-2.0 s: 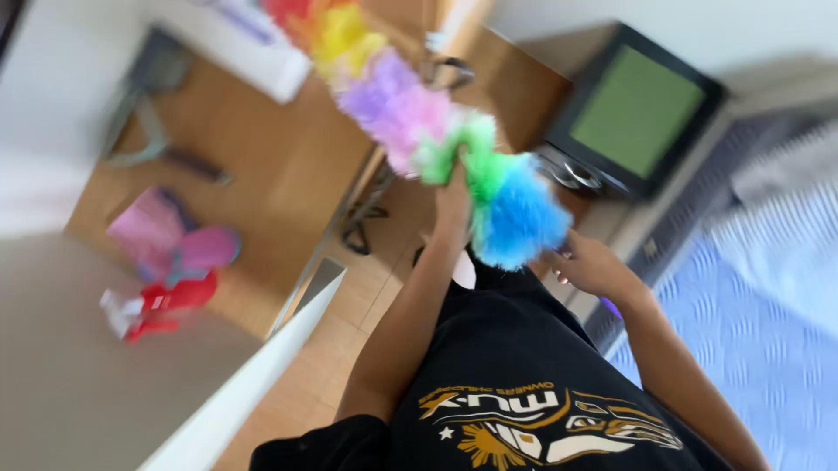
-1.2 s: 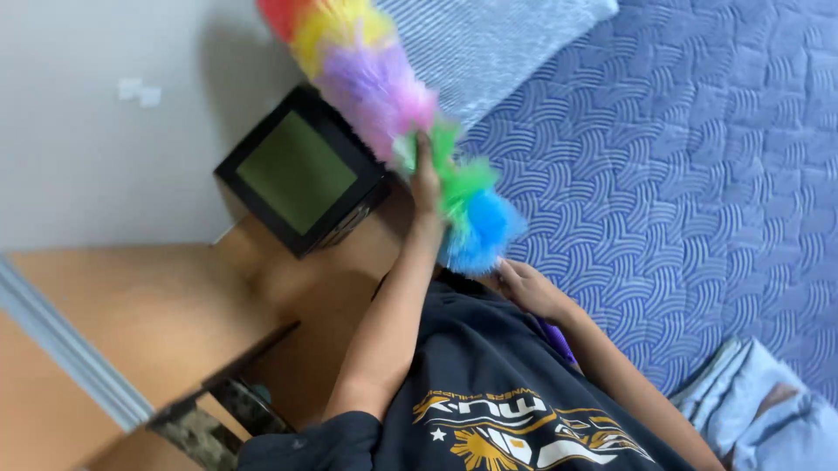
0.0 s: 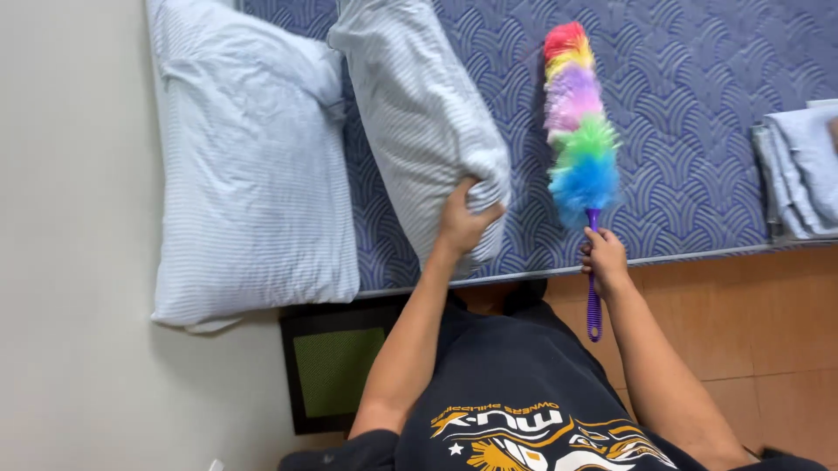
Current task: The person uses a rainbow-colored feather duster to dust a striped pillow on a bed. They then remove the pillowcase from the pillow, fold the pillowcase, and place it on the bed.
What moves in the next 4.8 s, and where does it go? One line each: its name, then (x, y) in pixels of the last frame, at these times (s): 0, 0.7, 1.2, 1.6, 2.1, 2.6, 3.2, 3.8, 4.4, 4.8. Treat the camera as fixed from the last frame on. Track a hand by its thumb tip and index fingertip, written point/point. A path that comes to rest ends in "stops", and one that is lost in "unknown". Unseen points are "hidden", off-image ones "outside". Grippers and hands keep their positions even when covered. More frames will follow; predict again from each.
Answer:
rainbow feather duster: (580, 137) (629, 116) (564, 169) (529, 184) (550, 125) outside outside outside (746, 84) outside
smaller striped pillow: (426, 124) (522, 118) (524, 126) (551, 92) (530, 125) (519, 155) (512, 158) (518, 154) (507, 155) (508, 156)
left hand: (503, 206)/(486, 176) (411, 214)/(441, 217) (479, 213)/(470, 216) (439, 173)/(462, 163) (436, 214)/(452, 208) (459, 270)/(442, 276) (462, 278)/(443, 278) (444, 260)/(452, 275) stops
right hand: (586, 228)/(586, 232) (630, 245)/(619, 251) (618, 272)/(618, 272) (662, 225)/(655, 223) (672, 230)/(667, 227) (769, 161)/(782, 142) (755, 133)/(752, 127) (743, 213)/(723, 227) (674, 186)/(672, 186) (715, 127)/(702, 136)

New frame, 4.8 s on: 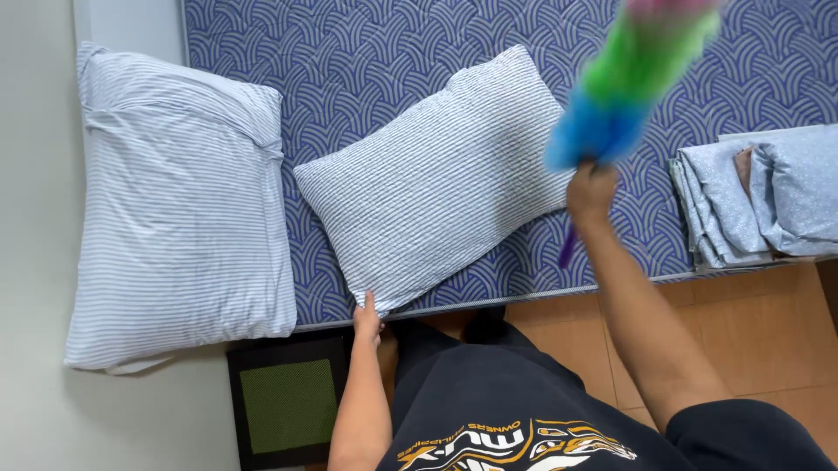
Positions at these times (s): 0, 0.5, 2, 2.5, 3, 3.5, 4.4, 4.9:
rainbow feather duster: (655, 33) (610, 78) (571, 187) (328, 336) (559, 177) (291, 300) (335, 236) (422, 151)
smaller striped pillow: (439, 181) (440, 178) (442, 175) (433, 171) (434, 176) (430, 160) (431, 157) (432, 170)
left hand: (369, 289)/(377, 292) (373, 289)/(381, 293) (349, 271)/(366, 270) (351, 273)/(365, 263) (354, 293)/(361, 294) (340, 216)/(344, 222) (326, 155)/(330, 149) (327, 229)/(323, 203)
right hand: (588, 156)/(582, 164) (539, 190)/(535, 192) (572, 267)/(578, 273) (440, 325)/(400, 316) (568, 255)/(575, 240) (405, 305)/(395, 288) (423, 291)/(421, 287) (463, 250)/(463, 249)

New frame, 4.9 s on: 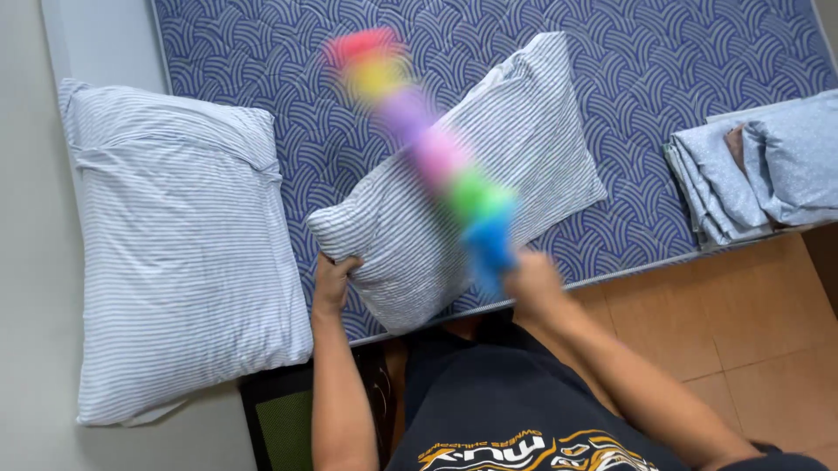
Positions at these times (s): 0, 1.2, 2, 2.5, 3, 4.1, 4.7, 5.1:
rainbow feather duster: (454, 173) (564, 190) (731, 91) (651, 98) (691, 109) (600, 111) (473, 242) (428, 242)
smaller striped pillow: (461, 190) (449, 187) (448, 189) (449, 187) (446, 195) (436, 188) (446, 191) (459, 185)
left hand: (359, 261)/(351, 233) (394, 307)/(380, 312) (357, 310)/(367, 314) (360, 313)/(371, 313) (365, 318)/(375, 319) (361, 311)/(379, 297) (370, 325)/(383, 315) (366, 335)/(388, 320)
right hand: (507, 270)/(507, 268) (590, 254)/(591, 249) (705, 147)/(688, 153) (646, 112)/(630, 119) (641, 164)/(625, 184) (587, 194)/(577, 215) (490, 291)/(490, 297) (456, 307)/(462, 319)

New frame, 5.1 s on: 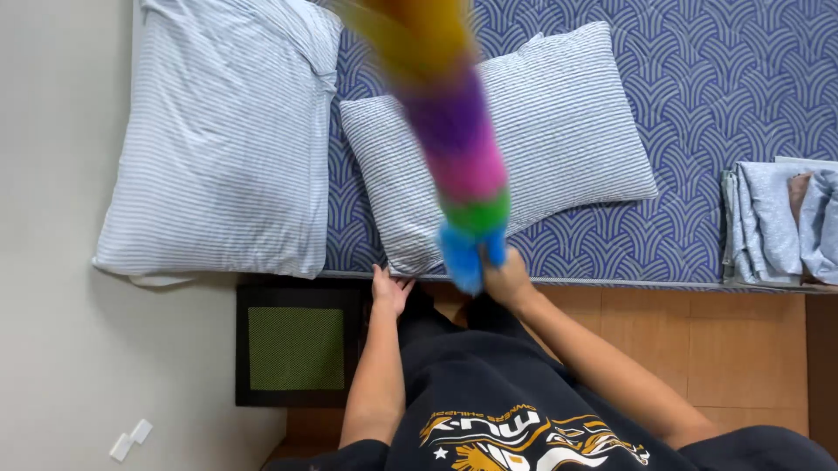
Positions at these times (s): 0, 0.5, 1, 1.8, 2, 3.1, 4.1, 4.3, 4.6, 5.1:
rainbow feather duster: (469, 181) (459, 217) (470, 128) (366, 181) (617, 85) (393, 233) (486, 150) (570, 124) (358, 219) (626, 101)
smaller striped pillow: (504, 144) (496, 143) (490, 147) (489, 140) (483, 152) (511, 125) (497, 159) (497, 158) (502, 154) (499, 150)
left hand: (374, 264)/(397, 257) (367, 269)/(391, 264) (387, 259)/(390, 262) (387, 239)/(400, 245) (386, 238)/(399, 241) (381, 201)/(412, 190) (396, 263)/(387, 257) (402, 259)/(394, 255) (394, 242)/(398, 241) (394, 238)/(416, 233)
right hand: (478, 249)/(478, 265) (477, 270)/(475, 277) (464, 195)/(470, 220) (467, 187)/(474, 187) (624, 157)/(627, 153) (485, 294)/(485, 290) (526, 221)/(526, 219) (577, 189)/(579, 190) (453, 245)/(418, 224) (613, 178)/(618, 166)

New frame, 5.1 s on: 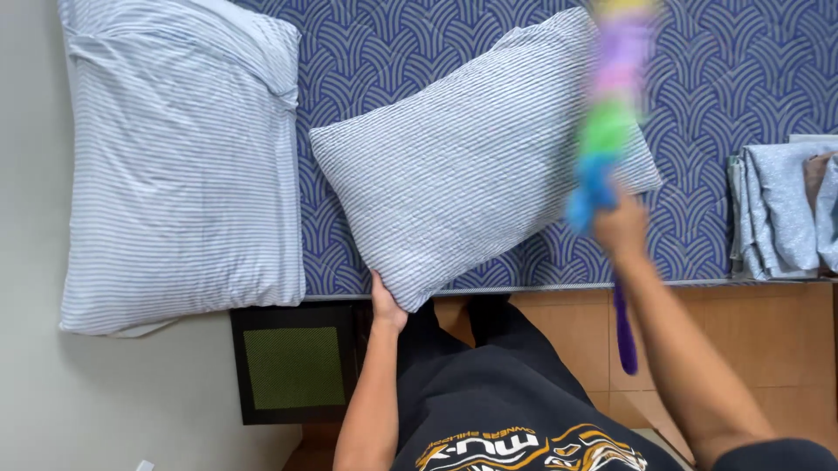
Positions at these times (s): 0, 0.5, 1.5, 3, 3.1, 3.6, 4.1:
rainbow feather duster: (610, 105) (679, 158) (479, 96) (685, 191) (619, 178) (622, 174) (665, 111)
smaller striped pillow: (478, 160) (481, 135) (474, 166) (503, 153) (494, 157) (480, 171) (477, 173)
left hand: (372, 265)/(396, 254) (364, 222)/(386, 200) (371, 264)/(388, 255) (378, 235)/(403, 213) (375, 243)/(398, 223) (377, 267)/(402, 257) (403, 299)/(402, 296)
right hand: (600, 193)/(606, 177) (644, 227)/(652, 210) (533, 154)/(518, 129) (638, 252)/(638, 251) (581, 269)/(583, 264) (591, 253)/(598, 243) (646, 165)/(650, 169)

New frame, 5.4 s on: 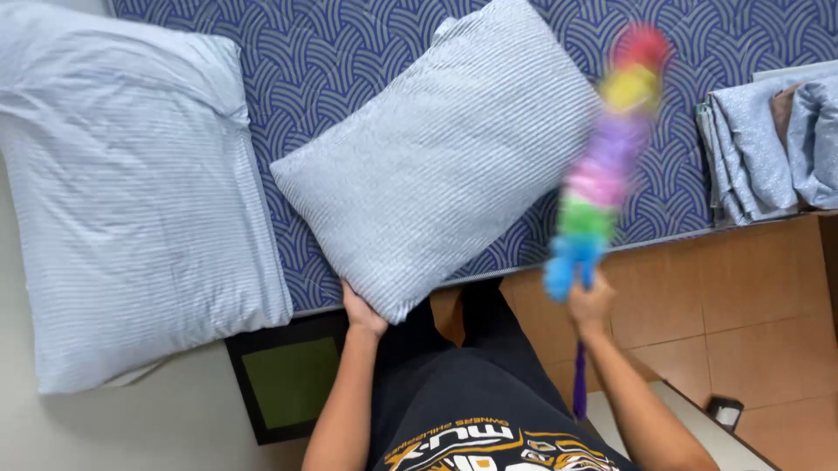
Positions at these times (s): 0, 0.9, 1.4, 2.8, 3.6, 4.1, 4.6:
rainbow feather duster: (596, 194) (421, 206) (543, 167) (696, 95) (378, 209) (400, 170) (438, 216)
smaller striped pillow: (439, 157) (440, 151) (417, 162) (439, 146) (396, 146) (396, 152) (405, 139)
left hand: (341, 271)/(372, 256) (374, 312)/(362, 301) (294, 170)/(298, 177) (344, 269)/(323, 249) (371, 297)/(362, 279) (340, 293)/(359, 298) (310, 289)/(336, 286)
right hand: (577, 263)/(571, 268) (503, 235)/(505, 232) (557, 258)/(564, 263) (659, 188)/(661, 199) (462, 200)/(469, 192) (473, 198)/(480, 191) (508, 243)/(510, 236)

